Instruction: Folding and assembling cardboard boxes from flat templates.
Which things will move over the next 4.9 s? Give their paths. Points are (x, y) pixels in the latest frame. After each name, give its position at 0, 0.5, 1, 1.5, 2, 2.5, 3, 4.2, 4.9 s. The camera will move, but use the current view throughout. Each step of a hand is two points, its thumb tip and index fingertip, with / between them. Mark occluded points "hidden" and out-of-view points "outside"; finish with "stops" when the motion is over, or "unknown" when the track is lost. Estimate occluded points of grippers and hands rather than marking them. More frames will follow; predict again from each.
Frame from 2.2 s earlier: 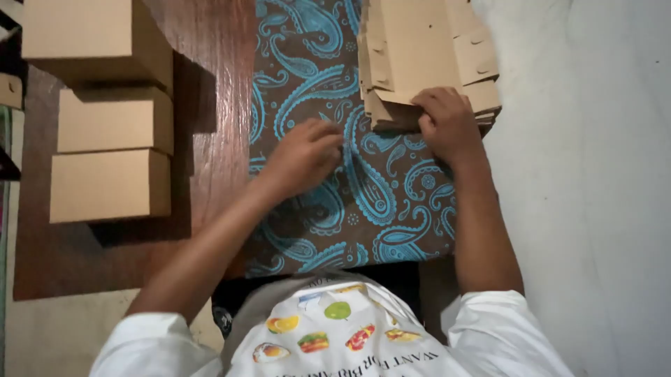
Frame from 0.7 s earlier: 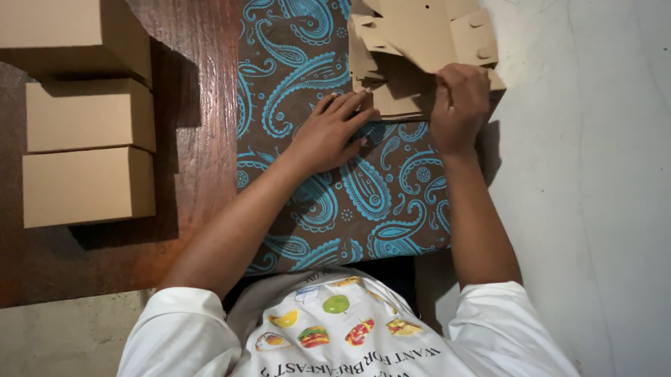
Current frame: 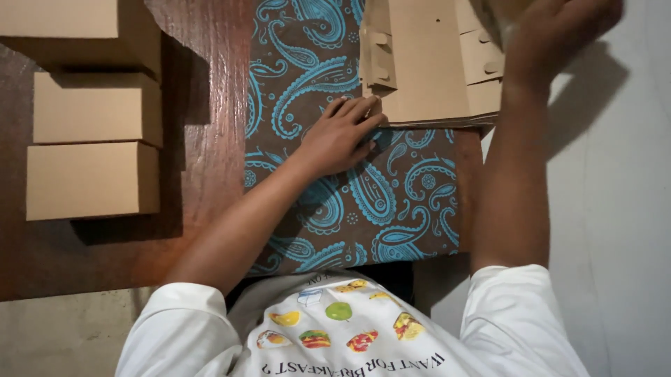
flat brown cardboard box template: (501, 16) (388, 79) (325, 134) (309, 153) (301, 155) (318, 158) (315, 159) (303, 181) (307, 162)
left hand: (373, 145)/(385, 118) (194, 33)/(272, 28) (271, 115)/(256, 66) (263, 141)/(253, 103) (261, 99)/(237, 59) (288, 111)/(258, 55) (283, 113)/(267, 62) (273, 142)/(261, 90) (284, 107)/(275, 83)
right hand: outside (392, 175)/(379, 137) (421, 137)/(423, 107) (417, 123)/(409, 97) (327, 98)/(334, 61) (346, 87)/(357, 54) (334, 95)/(336, 58) (322, 121)/(326, 82) (324, 110)/(323, 70)

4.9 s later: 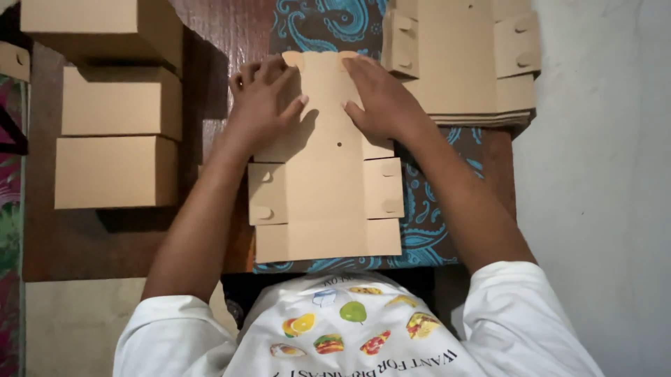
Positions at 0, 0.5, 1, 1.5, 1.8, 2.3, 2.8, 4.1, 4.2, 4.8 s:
flat brown cardboard box template: (326, 157) (327, 155) (329, 154) (328, 155) (329, 153) (327, 157) (328, 158) (327, 158) (327, 158) (324, 115)
left hand: (304, 100)/(296, 75) (306, 106)/(295, 64) (270, 85)/(254, 47) (266, 97)/(267, 74) (263, 96)/(264, 79) (283, 96)/(268, 72) (297, 117)/(301, 105) (290, 146)/(281, 65) (293, 140)/(276, 67) (270, 99)/(257, 70)
right hand: (346, 103)/(346, 61) (351, 103)/(346, 65) (371, 87)/(367, 46) (361, 107)/(364, 74) (361, 105)/(374, 68) (354, 110)/(361, 75) (355, 117)/(347, 103) (368, 125)/(367, 83) (377, 119)/(388, 84) (378, 103)/(398, 84)

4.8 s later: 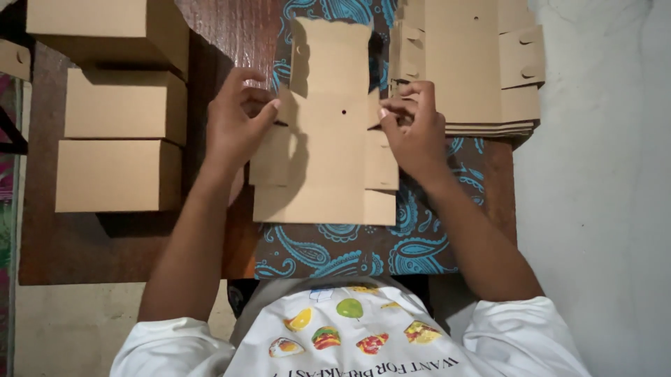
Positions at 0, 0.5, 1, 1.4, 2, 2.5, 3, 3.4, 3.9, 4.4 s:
left hand: (275, 107)/(263, 78) (294, 131)/(303, 126) (292, 138)/(302, 116) (287, 150)/(295, 119) (279, 119)/(270, 99) (309, 171)/(314, 155) (300, 176)/(308, 154) (300, 177)/(307, 153) (296, 178)/(305, 156) (306, 191)/(307, 140)
right hand: (383, 113)/(403, 94) (366, 136)/(360, 110) (361, 146)/(360, 116) (368, 141)/(367, 114) (391, 125)/(393, 113) (366, 169)/(354, 146) (367, 167)/(355, 158) (368, 166)/(355, 156) (377, 169)/(354, 159) (367, 161)/(368, 139)

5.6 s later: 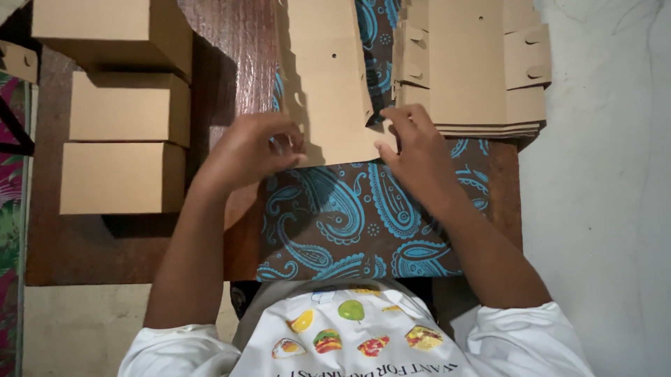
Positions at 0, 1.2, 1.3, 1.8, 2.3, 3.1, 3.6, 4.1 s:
flat brown cardboard box template: (325, 75) (336, 78) (335, 78) (333, 78) (333, 77) (334, 76) (332, 78) (334, 87)
left hand: (299, 165)/(298, 151) (328, 196)/(331, 173) (327, 195)/(328, 175) (337, 169)/(332, 162) (294, 155)/(290, 155) (305, 158)/(299, 151) (311, 196)/(321, 130) (313, 183)/(317, 124)
right hand: (379, 148)/(381, 115) (354, 179)/(351, 154) (358, 177)/(355, 158) (353, 168)/(356, 149) (376, 155)/(378, 147) (374, 152)/(371, 148) (379, 139)/(378, 132) (387, 129)/(390, 117)

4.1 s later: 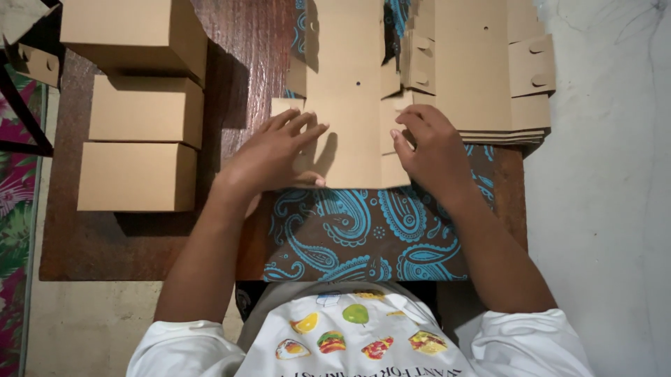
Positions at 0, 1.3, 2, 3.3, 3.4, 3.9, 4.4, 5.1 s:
flat brown cardboard box template: (344, 92) (341, 139) (338, 146) (340, 132) (341, 127) (337, 145) (333, 136) (334, 143)
left hand: (322, 185)/(326, 129) (332, 77)/(322, 52) (319, 81)/(317, 70) (369, 167)/(367, 116) (369, 160)/(368, 109) (352, 160)/(348, 114) (350, 142)/(339, 109) (332, 126)/(335, 101)
right hand: (395, 133)/(398, 122) (352, 69)/(361, 51) (354, 73)/(348, 66) (379, 48)/(352, 37) (384, 53)/(361, 44) (363, 105)/(351, 101) (359, 150)/(328, 102) (363, 150)/(342, 128)

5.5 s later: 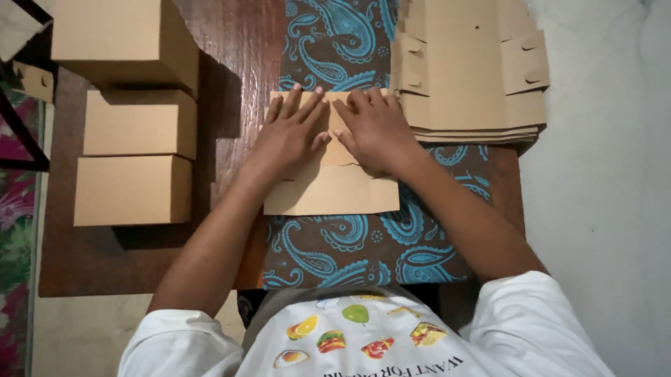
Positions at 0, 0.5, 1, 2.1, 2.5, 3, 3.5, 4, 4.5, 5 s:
flat brown cardboard box template: (332, 149) (330, 149) (326, 148) (326, 139) (323, 127) (321, 143) (325, 150) (327, 156) (326, 155) (324, 144)
left hand: (327, 137)/(326, 103) (325, 136)/(323, 106) (295, 99)/(289, 92) (340, 164)/(340, 130) (351, 167)/(351, 125) (334, 298)/(364, 297) (334, 146)/(335, 119) (322, 145)/(327, 118) (305, 125)/(307, 102) (246, 76)/(287, 82)
right hand: (339, 131)/(337, 106) (340, 127)/(345, 95) (354, 164)/(318, 110) (367, 91)/(345, 84) (341, 124)/(343, 118) (354, 188)/(335, 163) (346, 193)/(337, 178) (344, 150)/(340, 118) (350, 219)/(293, 164) (374, 138)/(343, 93)

